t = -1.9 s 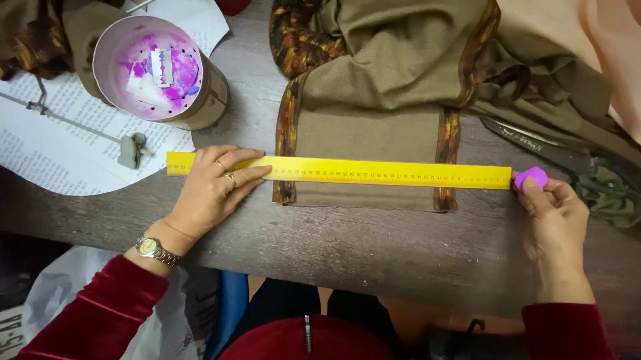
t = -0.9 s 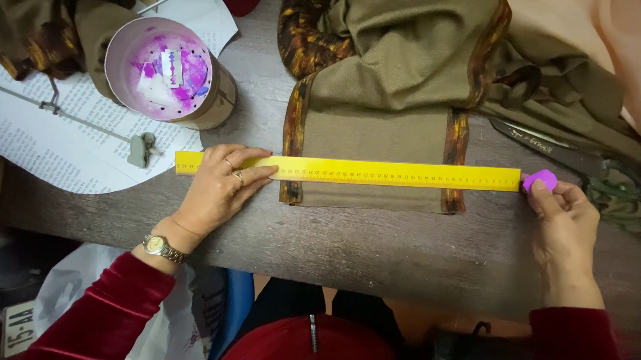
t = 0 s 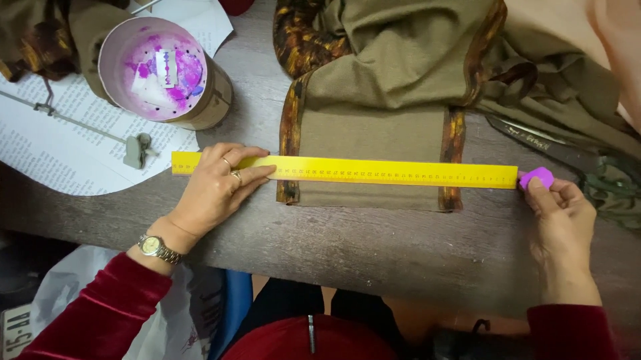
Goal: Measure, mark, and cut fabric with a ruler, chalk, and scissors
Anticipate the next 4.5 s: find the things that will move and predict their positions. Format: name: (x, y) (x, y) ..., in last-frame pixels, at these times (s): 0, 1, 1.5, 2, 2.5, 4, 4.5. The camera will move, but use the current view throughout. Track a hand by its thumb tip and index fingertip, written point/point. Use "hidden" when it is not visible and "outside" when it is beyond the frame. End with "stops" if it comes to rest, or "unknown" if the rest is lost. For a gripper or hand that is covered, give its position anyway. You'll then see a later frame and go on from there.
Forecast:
yellow ruler: (346, 170) (338, 170) (348, 177) (348, 179) (361, 180) (369, 176) (373, 175)
purple tailor's chalk: (537, 178) (491, 208) (458, 223) (459, 219) (470, 215) (418, 211) (388, 209)
left hand: (265, 179)/(274, 168) (365, 173)/(377, 177) (357, 175)/(403, 186) (359, 175)/(403, 186) (370, 177)/(414, 190) (383, 171)/(412, 183) (324, 173)/(402, 187)
right hand: (532, 180)/(543, 185) (490, 218)/(493, 209) (458, 228)/(471, 228) (442, 217)/(457, 218) (455, 219)/(470, 216) (402, 212)/(420, 210) (372, 213)/(388, 210)

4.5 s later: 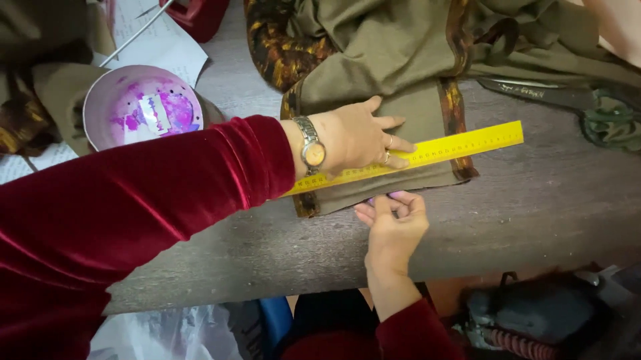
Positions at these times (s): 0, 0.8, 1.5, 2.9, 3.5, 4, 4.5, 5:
yellow ruler: (371, 165) (362, 164) (363, 159) (343, 181) outside outside stops
purple tailor's chalk: (395, 195) (301, 212) (288, 203) (544, 162) (519, 174) stops
olive garment with patterned trim: (381, 72) (381, 72) (381, 72) (381, 72) (381, 72) (292, 71) (276, 64) (313, 40)
large tailor's scissors: (573, 99) (573, 99) (573, 99) (573, 99) (573, 99) (527, 88) (583, 109) (583, 109)
olive fabric strip: hidden hidden hidden hidden hidden (431, 46) (431, 46) outside
left hand: (321, 176)/(402, 169) (301, 174)/(375, 169) (300, 174)/(379, 165) (337, 176)/(308, 185) (355, 139)/(352, 126) (378, 96)/(382, 83) (339, 80)/(350, 67) (284, 55)/(310, 20)
right hand: (380, 202)/(395, 196) (318, 213)/(329, 204) (302, 203)/(316, 203) (478, 174)/(479, 129) (590, 35)/outside (474, 128)/(473, 102) (496, 129)/(503, 112) outside

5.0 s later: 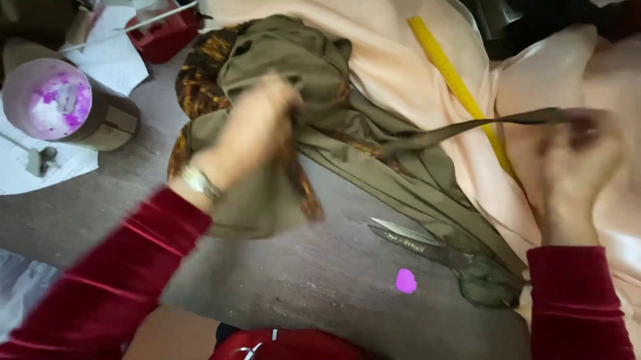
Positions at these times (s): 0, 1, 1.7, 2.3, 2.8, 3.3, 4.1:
olive garment with patterned trim: (290, 120) (309, 88) (260, 92) (288, 109) (266, 121) (287, 123) (307, 128)
large tailor's scissors: (446, 256) (446, 256) (465, 257) (443, 266) stops
olive fabric strip: (481, 122) (449, 148) stops
left hand: (277, 119)/(304, 103) (400, 125)/(408, 113) (197, 75)/(190, 32) (237, 160)/(223, 161) (205, 133)/(200, 121) (224, 241)/(213, 234) (224, 241)/(219, 227)
right hand: (549, 115)/(554, 115) (404, 238)/(418, 223) (468, 266)/(474, 243) (334, 192)/(335, 173) (316, 166)/(319, 166) (282, 168)/(287, 164) (358, 165)/(365, 164)

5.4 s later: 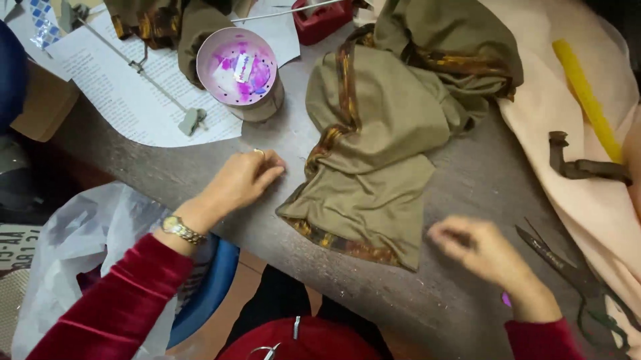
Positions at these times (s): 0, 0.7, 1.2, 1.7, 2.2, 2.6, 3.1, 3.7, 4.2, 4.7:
olive garment with patterned trim: (396, 120) (408, 111) (399, 113) (387, 109) (371, 116) (370, 113) (401, 105) (408, 121) (408, 131) (445, 105)
left hand: (284, 170)/(282, 172) (317, 103)/(319, 97) (298, 195)/(295, 193) (276, 177)/(284, 164) (237, 173)/(251, 162) (317, 136)/(301, 119) (318, 100)/(324, 92) (307, 154)/(302, 152) (370, 109)/(346, 98) (365, 67)/(405, 47)
right hand: (436, 240)/(428, 234) (466, 141)/(473, 141) (494, 121)/(486, 107) (356, 105)/(327, 97) (340, 76)/(337, 78) (432, 60)/(436, 70) (496, 159)/(498, 155) (438, 247)/(441, 242) (456, 122)/(443, 145) (545, 107)/(550, 94)

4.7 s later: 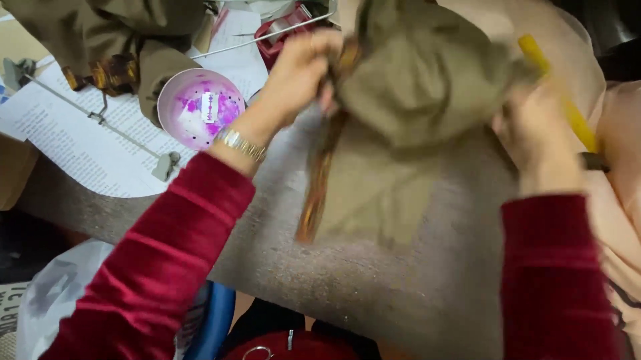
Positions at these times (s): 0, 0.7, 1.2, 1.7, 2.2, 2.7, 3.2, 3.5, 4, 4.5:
olive garment with patterned trim: (406, 105) (406, 80) (398, 110) (374, 94) (371, 98) (375, 91) (367, 93) (360, 95) (408, 114) (405, 117)
left hand: (321, 77)/(357, 53) (311, 159)/(317, 156) (310, 168)/(306, 164) (291, 137)/(288, 136) (276, 145)/(277, 142) (287, 150)/(266, 149) (251, 168)/(240, 158) (361, 237)/(362, 212) (325, 134)/(325, 143) (337, 122)/(327, 116)
right hand: (501, 94)/(505, 81) (453, 179)/(451, 173) (468, 196)/(461, 198) (424, 145)/(425, 141) (378, 159)/(379, 149) (422, 111)/(423, 106) (326, 64)/(315, 67) (438, 33)/(428, 37) (467, 138)/(463, 131) (465, 144)/(467, 133)

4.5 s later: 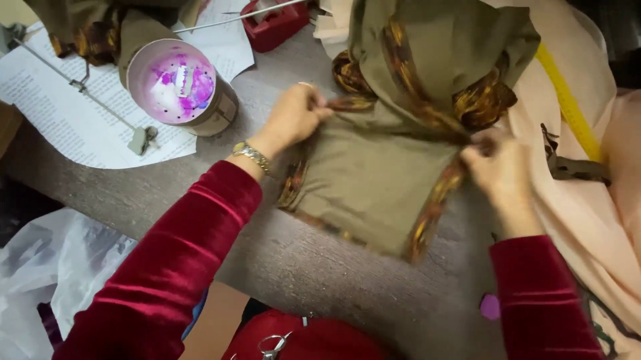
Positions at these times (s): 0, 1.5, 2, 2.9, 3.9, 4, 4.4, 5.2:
olive garment with patterned trim: (406, 120) (397, 148) (398, 149) (393, 142) (398, 145) stops
left hand: (334, 119)/(326, 113) (298, 211)/(308, 200) (292, 213)/(310, 202) (311, 146)/(329, 140) (354, 243)/(382, 218) (363, 240)/(389, 220) (358, 268)/(391, 256) (343, 199)/(355, 173)
right hand: (467, 153)/(470, 141) (415, 261)/(418, 244) (416, 278)/(417, 265) (453, 185)/(467, 182) (430, 252)/(424, 227) (431, 261)/(432, 241) (422, 282)/(420, 273) (418, 236)/(415, 207)

